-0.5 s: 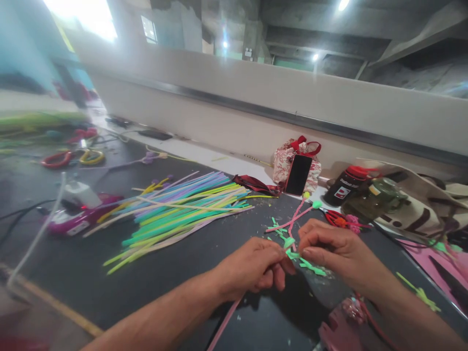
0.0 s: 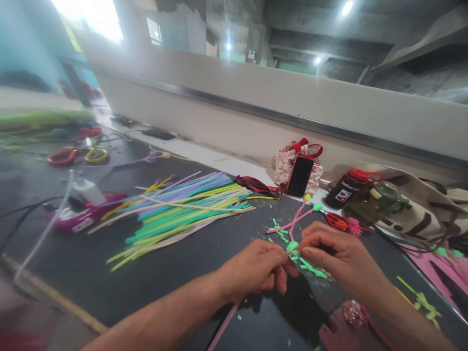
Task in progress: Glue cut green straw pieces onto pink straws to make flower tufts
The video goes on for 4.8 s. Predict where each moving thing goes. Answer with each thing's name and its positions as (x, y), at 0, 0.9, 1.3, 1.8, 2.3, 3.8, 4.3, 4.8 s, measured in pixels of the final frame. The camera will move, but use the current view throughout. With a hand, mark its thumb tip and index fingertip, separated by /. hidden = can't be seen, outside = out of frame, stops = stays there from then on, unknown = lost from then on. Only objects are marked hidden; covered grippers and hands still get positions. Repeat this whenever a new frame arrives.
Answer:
pink straw with green tuft: (235, 307) (232, 307) (232, 309) (232, 309) (242, 299) (250, 282) (246, 284) (245, 285)
left hand: (290, 258)/(297, 278) (287, 256)/(294, 280) (289, 260)/(296, 282) (287, 258)/(295, 282) (289, 252)/(298, 277) (290, 252)/(286, 285) (290, 255)/(286, 287) (293, 259)/(298, 285)
right hand: (301, 250)/(304, 262) (298, 247)/(302, 259) (299, 248)/(304, 259) (299, 247)/(301, 255) (312, 238)/(300, 238) (306, 262)/(296, 243) (301, 265)/(292, 248) (314, 262)/(298, 247)

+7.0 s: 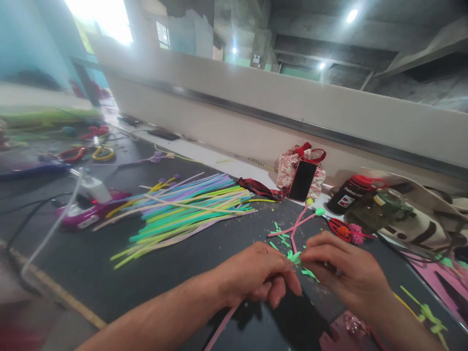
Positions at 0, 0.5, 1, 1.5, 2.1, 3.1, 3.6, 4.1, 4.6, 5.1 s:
pink straw with green tuft: (235, 308) (234, 307) (234, 304) (245, 297) (245, 303) (247, 279) (250, 278) (250, 280) stops
left hand: (291, 270)/(301, 298) (291, 271)/(301, 297) (290, 263)/(300, 290) (285, 258)/(294, 290) (288, 264)/(289, 285) (292, 248)/(289, 259) (292, 245)/(288, 259) (294, 249)/(289, 261) stops
right hand: (308, 263)/(302, 265) (306, 263)/(298, 263) (322, 264)/(310, 254) (295, 273)/(286, 235) (290, 268)/(284, 232) (306, 261)/(301, 251) (306, 263)/(295, 237) (308, 248)/(295, 239) (305, 244)/(294, 238) (305, 244)/(293, 238)

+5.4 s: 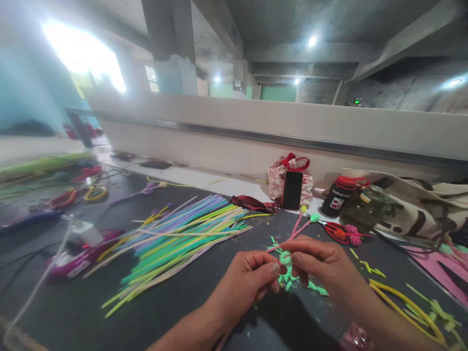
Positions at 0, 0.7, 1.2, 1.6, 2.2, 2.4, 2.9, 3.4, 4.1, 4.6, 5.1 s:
pink straw with green tuft: (242, 308) (248, 299) (243, 293) (248, 315) (228, 317) (232, 315) (236, 313) (236, 313) (238, 315) (233, 320) (240, 315)
left hand: (284, 264)/(284, 280) (271, 251)/(278, 265) (258, 240)/(268, 247) (276, 255)/(277, 266) (271, 253)/(263, 260) (272, 253)/(265, 260) (275, 257)/(268, 266) (274, 256)/(268, 263) (277, 264)/(271, 265) (278, 273)/(277, 274) (281, 268)/(274, 278)
right hand: (291, 258)/(282, 253) (288, 260)/(281, 264) (266, 279)/(264, 284) (255, 278)/(260, 299) (319, 264)/(327, 279) (309, 268)/(301, 271) (317, 266)/(307, 271) (305, 259)/(297, 263) (294, 267)/(295, 272) (285, 271)/(284, 274) (280, 273)/(276, 271)

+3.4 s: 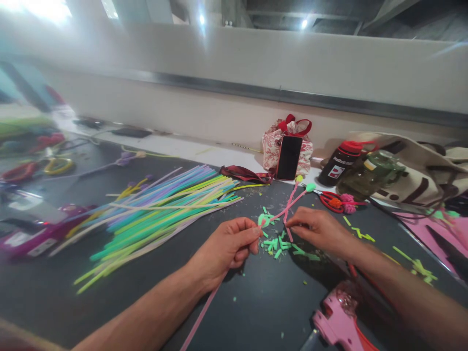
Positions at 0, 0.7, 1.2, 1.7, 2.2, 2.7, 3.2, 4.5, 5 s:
pink straw with green tuft: (216, 290) (218, 291) (214, 294) (221, 292) (219, 292) (203, 291) (201, 299) (197, 304) (198, 299)
short green straw piece: hidden hidden (268, 246) (271, 240) (267, 232) (246, 209) (247, 211) (244, 209) (243, 208)
left hand: (262, 230)/(255, 237) (265, 238)/(259, 239) (266, 247)/(265, 247) (270, 242)/(261, 252) (266, 237)/(257, 249) (246, 214)/(241, 227) (246, 214)/(242, 226) (244, 212)/(239, 223) (243, 212)/(239, 224)
right hand: (297, 230)/(288, 233) (284, 239)/(285, 244) (275, 244)/(272, 247) (268, 246)/(264, 244) (280, 239)/(282, 244) (274, 237)/(276, 247) (258, 244)/(260, 251) (257, 257)/(253, 255) (262, 244)/(263, 249)

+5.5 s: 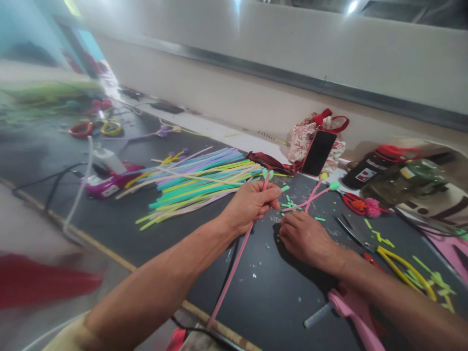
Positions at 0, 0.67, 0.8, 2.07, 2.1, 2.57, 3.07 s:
right hand: (282, 235)/(283, 241) (292, 240)/(289, 239) (290, 241)/(288, 242) (313, 235)/(316, 244) (310, 237)/(313, 245) (318, 229)/(321, 240) (302, 234)/(303, 242)

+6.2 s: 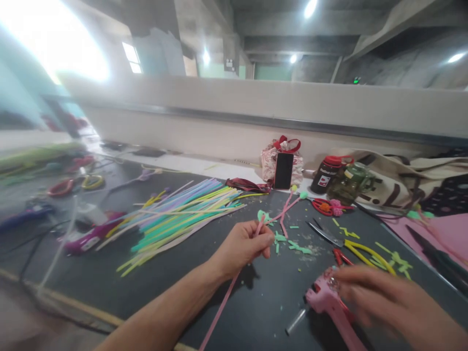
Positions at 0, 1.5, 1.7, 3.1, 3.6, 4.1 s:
pink straw with green tuft: (230, 289) (233, 269) (229, 272) (248, 280) (255, 263) (254, 263)
pink hot glue gun: (329, 304) (329, 304) (329, 304) (329, 304) (324, 274) (319, 249)
left hand: (276, 237)/(271, 243) (265, 225)/(268, 235) (259, 221)/(267, 233) (271, 233)/(271, 244) (269, 228)/(270, 242) (269, 231)/(265, 244)
right hand: (325, 274)/(318, 269) (271, 226)/(277, 235) (278, 225)/(284, 233) unknown

